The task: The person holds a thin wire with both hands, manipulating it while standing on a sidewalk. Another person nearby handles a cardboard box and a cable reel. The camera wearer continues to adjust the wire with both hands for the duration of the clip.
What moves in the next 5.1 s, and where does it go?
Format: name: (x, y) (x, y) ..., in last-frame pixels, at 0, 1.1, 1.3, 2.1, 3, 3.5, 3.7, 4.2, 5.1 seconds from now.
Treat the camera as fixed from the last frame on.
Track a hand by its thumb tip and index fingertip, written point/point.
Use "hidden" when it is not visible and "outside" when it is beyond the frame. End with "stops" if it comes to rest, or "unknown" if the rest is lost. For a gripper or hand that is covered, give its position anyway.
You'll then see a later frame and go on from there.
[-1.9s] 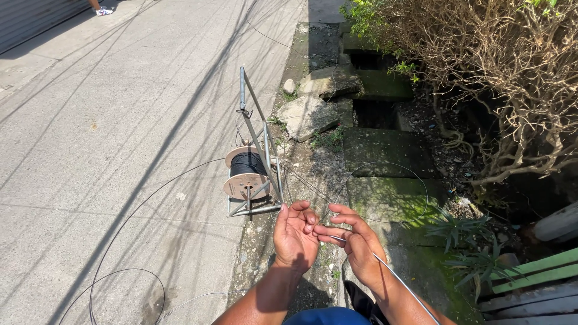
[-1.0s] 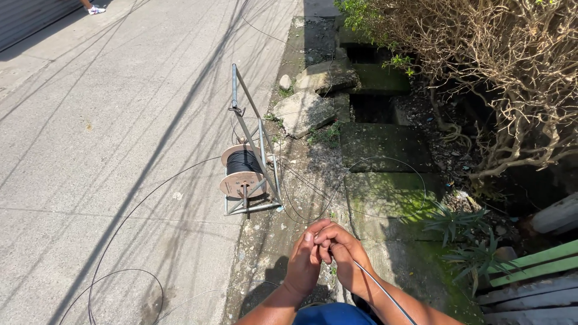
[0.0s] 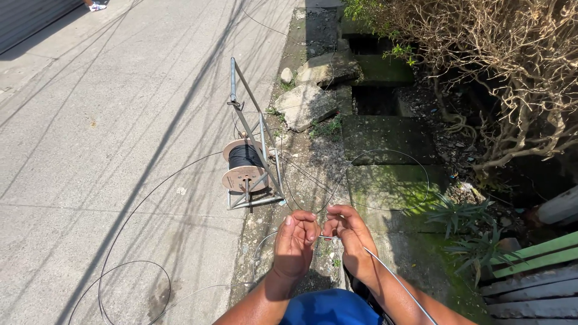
right hand: (341, 229)/(330, 210) (339, 233)/(324, 219) stops

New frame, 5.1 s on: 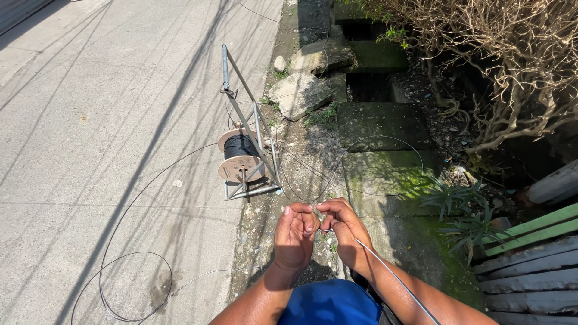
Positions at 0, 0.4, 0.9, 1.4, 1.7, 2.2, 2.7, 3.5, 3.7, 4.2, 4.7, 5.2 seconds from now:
thin wire: (325, 230) (325, 229) (325, 229) (326, 230) (325, 230) (325, 226) (326, 225) (328, 214) (326, 216) (320, 220) (324, 218) (325, 219)
left hand: (286, 208)/(309, 209) (285, 206)/(309, 208) (286, 207)/(309, 208) (286, 207)/(310, 208) (285, 207)/(308, 209) (284, 204)/(308, 207) (287, 203)/(310, 205) (288, 186)/(314, 190) (284, 191)/(311, 194) (279, 196)/(305, 197) (284, 191)/(312, 193) (285, 192)/(313, 193)
right hand: (336, 224)/(320, 210) (335, 223)/(319, 210) (336, 223)/(319, 209) (336, 223)/(320, 210) (335, 223)/(319, 210) (335, 222)/(318, 208) (339, 218)/(321, 205) (341, 204)/(328, 188) (338, 205)/(325, 190) (334, 211)/(319, 195) (338, 207)/(324, 193) (340, 208)/(326, 195)

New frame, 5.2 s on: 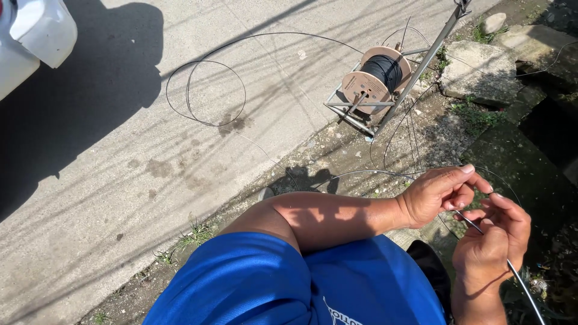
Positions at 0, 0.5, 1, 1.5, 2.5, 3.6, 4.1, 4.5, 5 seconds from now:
thin wire: (468, 221) (446, 225) (451, 221) (448, 224) (447, 224) (444, 222) stops
left hand: (466, 166)/(487, 192) (444, 175)/(461, 198) (438, 169)/(455, 192) (436, 172)/(454, 194) (434, 171)/(452, 194) stops
right hand: (488, 227)/(493, 205) (463, 232)/(470, 208) (464, 227)/(467, 204) (460, 231)/(464, 207) (456, 230)/(461, 206) (452, 228)/(456, 204) stops

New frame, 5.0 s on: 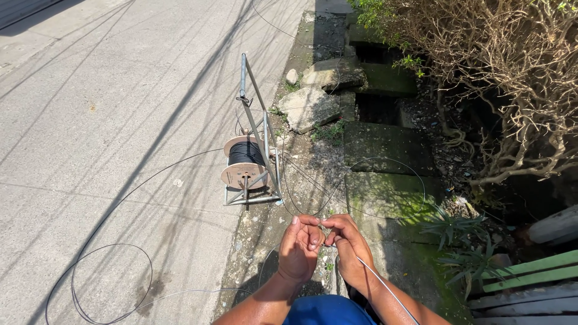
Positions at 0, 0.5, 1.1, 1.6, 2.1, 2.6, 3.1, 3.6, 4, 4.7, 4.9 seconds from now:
thin wire: (328, 245) (328, 244) (328, 244) (329, 245) (330, 246) (329, 244) (329, 245) (328, 244) (315, 244) (278, 235) (273, 237)
left hand: (293, 218)/(315, 223) (293, 218)/(315, 222) (294, 218)/(314, 222) (295, 218)/(316, 223) (296, 218)/(317, 223) (295, 218)/(316, 222) (295, 217)/(316, 222) (293, 217)/(315, 222) (282, 218)/(302, 223) (248, 208)/(267, 214) (245, 211)/(263, 217)
right hand: (340, 241)/(323, 226) (340, 239)/(323, 225) (340, 238)/(323, 225) (341, 239)/(324, 226) (341, 239)/(325, 225) (341, 239)/(325, 225) (341, 238)/(324, 225) (340, 237)/(323, 225) (327, 236)/(311, 224) (289, 229)/(274, 217) (285, 231)/(270, 219)

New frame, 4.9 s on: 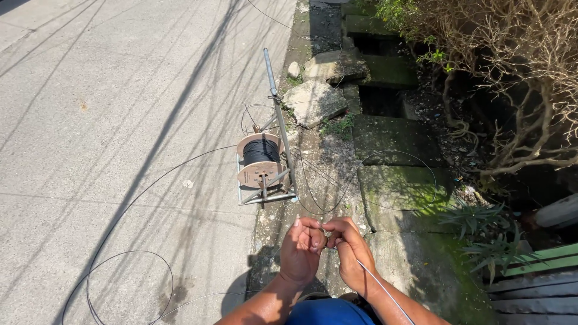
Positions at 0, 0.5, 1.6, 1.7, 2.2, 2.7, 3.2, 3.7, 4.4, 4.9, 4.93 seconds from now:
thin wire: (330, 246) (327, 242) (332, 236) (333, 239) (332, 238) (322, 236) (319, 246) (324, 237) (329, 229) (326, 215) (327, 215)
left hand: (295, 220)/(315, 225) (290, 219)/(310, 223) (295, 214)/(315, 218) (295, 214)/(316, 218) (296, 213)/(316, 217) (287, 201)/(308, 206) (292, 206)/(313, 211) (295, 209)/(315, 213) (299, 215)/(315, 201) (276, 215)/(289, 194) (277, 213)/(290, 192)
right hand: (341, 240)/(325, 228) (338, 236)/(320, 224) (342, 233)/(325, 223) (342, 232)/(325, 223) (341, 232)/(323, 222) (331, 242)/(321, 241) (331, 250)/(318, 250) (338, 244)/(328, 240) (344, 226)/(333, 203) (351, 209)/(337, 187) (351, 209)/(337, 187)

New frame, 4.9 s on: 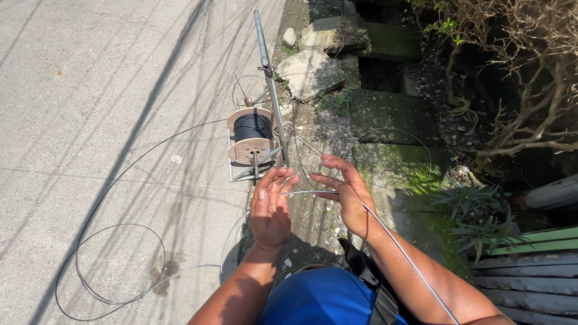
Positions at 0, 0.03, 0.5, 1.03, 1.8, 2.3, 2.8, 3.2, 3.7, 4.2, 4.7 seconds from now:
left hand: (261, 191)/(275, 169) (262, 189)/(277, 168) (261, 187)/(278, 162) (272, 187)/(283, 166) (273, 189)/(283, 168) (272, 189)/(284, 170) (273, 190)/(286, 172) stops

